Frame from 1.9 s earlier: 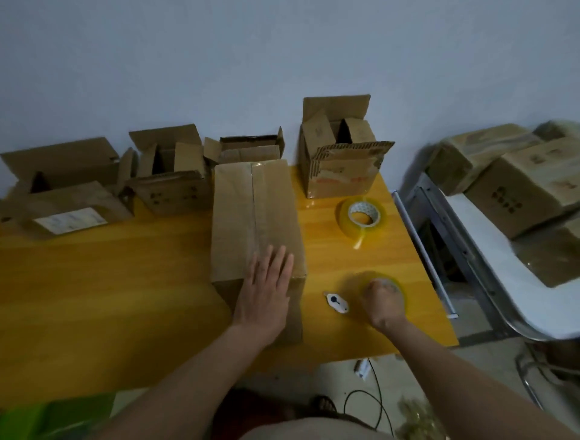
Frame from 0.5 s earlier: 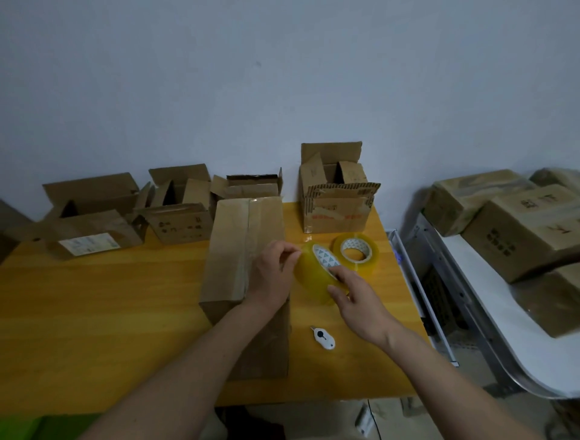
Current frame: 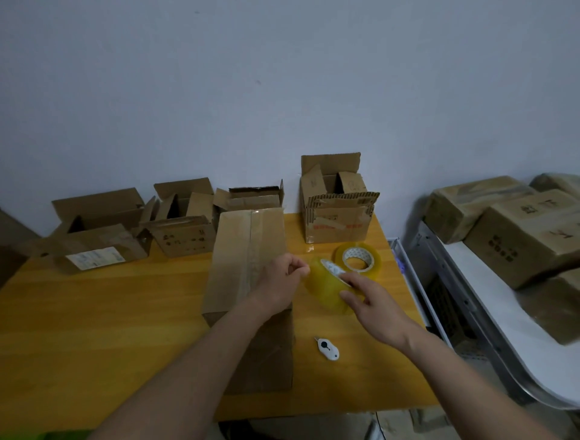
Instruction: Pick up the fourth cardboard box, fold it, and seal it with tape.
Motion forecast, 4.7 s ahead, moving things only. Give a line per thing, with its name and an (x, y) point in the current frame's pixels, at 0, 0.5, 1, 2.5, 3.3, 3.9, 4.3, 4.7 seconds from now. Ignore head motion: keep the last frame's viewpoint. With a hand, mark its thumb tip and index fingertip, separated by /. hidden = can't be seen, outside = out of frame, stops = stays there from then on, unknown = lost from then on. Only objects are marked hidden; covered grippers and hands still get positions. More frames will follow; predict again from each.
long brown cardboard box: (250, 287) (250, 287) (250, 287) (250, 287) (250, 287) (250, 287) (238, 287) (231, 286)
yellow packing tape roll: (330, 282) (338, 280) (339, 256) (340, 318) (318, 318) (315, 320) (298, 328) (288, 337)
small white box cutter: (328, 349) (328, 349) (328, 349) (328, 349) (328, 349) (328, 349) (328, 349) (319, 330)
left hand: (307, 264)/(310, 266) (308, 271)/(297, 264) (292, 264)/(298, 265) (200, 321)/(196, 330) (194, 314)/(192, 322) (216, 315)/(223, 328) (224, 312)/(233, 300) (263, 313)/(248, 285)
right hand: (337, 289)/(331, 275) (341, 299)/(342, 267) (345, 260)/(350, 248) (361, 317)/(341, 286) (346, 318)/(325, 290) (343, 321)/(323, 299) (317, 330)/(305, 303) (285, 336)/(294, 313)

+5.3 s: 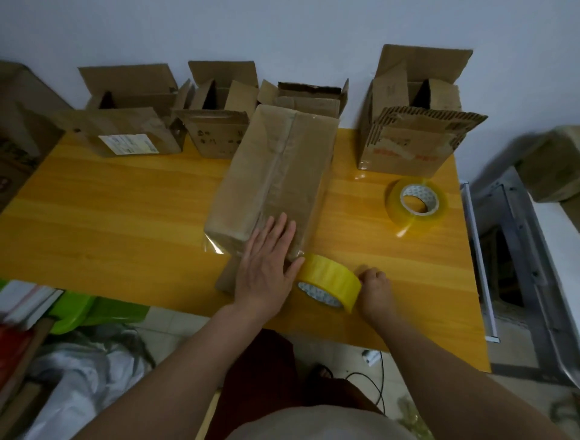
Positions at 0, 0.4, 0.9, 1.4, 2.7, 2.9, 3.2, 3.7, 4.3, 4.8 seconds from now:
long brown cardboard box: (270, 195) (304, 194) (290, 192) (281, 179) stops
yellow packing tape roll: (327, 283) (273, 299) (229, 278) (232, 261) (261, 272) (261, 272) (259, 273) (254, 275) (240, 299) (294, 293)
small white box cutter: (352, 234) (349, 201) (271, 217) (223, 212) (224, 226) (222, 226) (228, 224) (246, 209) (227, 219) (365, 285)
left hand: (303, 251)/(291, 215) (269, 253)/(283, 222) (224, 239)/(245, 214) (223, 220)/(210, 224) (234, 232)/(233, 228) (234, 230)/(236, 231) (236, 230)/(234, 227) (236, 237)/(228, 235) (226, 260)/(222, 260) (281, 263)/(286, 263)
right hand: (360, 285)/(364, 280) (346, 201)/(350, 202) (270, 221)/(272, 201) (220, 213)/(231, 217) (227, 227)/(220, 220) (229, 224)/(222, 218) (235, 221)/(226, 214) (248, 213)/(247, 206) (222, 221)/(214, 208) (366, 294)/(376, 287)

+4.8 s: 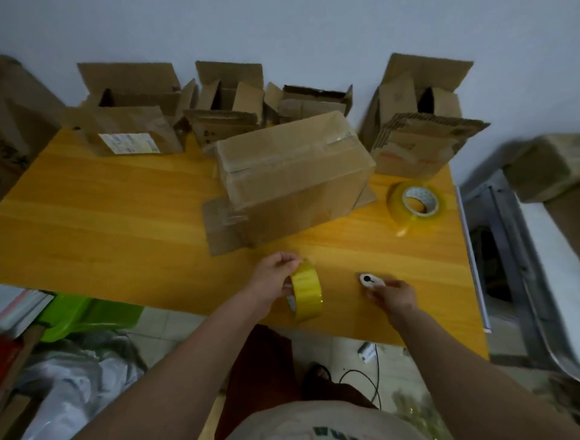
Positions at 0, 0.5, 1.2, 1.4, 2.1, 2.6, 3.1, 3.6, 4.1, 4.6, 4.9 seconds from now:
long brown cardboard box: (292, 180) (292, 180) (292, 180) (292, 180) (292, 180) (292, 180) (285, 183) (276, 195) stops
yellow packing tape roll: (304, 290) (355, 289) (395, 281) (388, 271) (445, 283) (433, 296) stops
small white box cutter: (372, 282) (376, 280) (382, 278) stops
left hand: (297, 261)/(301, 261) (353, 257)/(356, 258) (397, 261)/(400, 255) (393, 247)/(392, 247) (371, 250)/(372, 234) (333, 237)/(340, 226) (233, 148)/(232, 131) (231, 177)/(237, 175) (223, 171)/(235, 175) (222, 205)/(247, 180) (217, 221)/(243, 186)
right hand: (374, 291)/(382, 284) (360, 252)/(369, 258) (401, 249)/(419, 255) (410, 241)/(416, 226) (434, 276)/(423, 274) (413, 292)/(392, 257) (306, 210)/(305, 220) (289, 196)/(307, 201) (271, 206)/(309, 200) (227, 217)/(251, 183) (223, 224)/(254, 176)

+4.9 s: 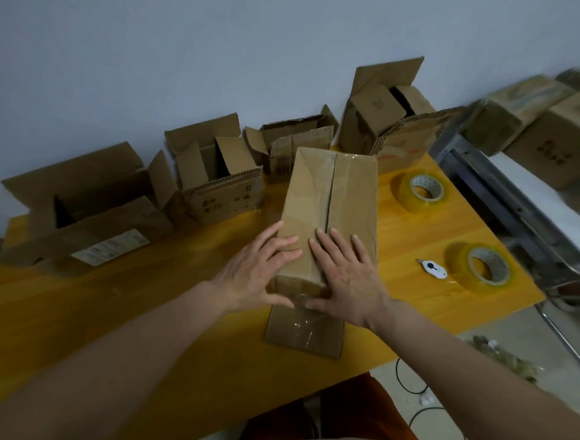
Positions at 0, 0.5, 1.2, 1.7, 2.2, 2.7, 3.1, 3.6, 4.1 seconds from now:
long brown cardboard box: (327, 238) (326, 232) (331, 237) (334, 256) (361, 154) (318, 198) (295, 238) (245, 253) (170, 241)
left hand: (295, 297)/(298, 248) (305, 277)/(302, 248) (319, 238)/(287, 211) (300, 252)/(286, 230) (311, 139)/(322, 142) (288, 258)/(260, 214) (237, 285)/(193, 266) (146, 303)/(126, 288) (87, 254)/(36, 222)
right hand: (303, 297)/(311, 234) (329, 293)/(332, 254) (347, 254)/(365, 221) (387, 190)/(402, 181) (429, 130)/(444, 141) (350, 266)/(367, 241) (364, 224)/(385, 198) (334, 211)/(337, 211) (246, 240)/(247, 224)

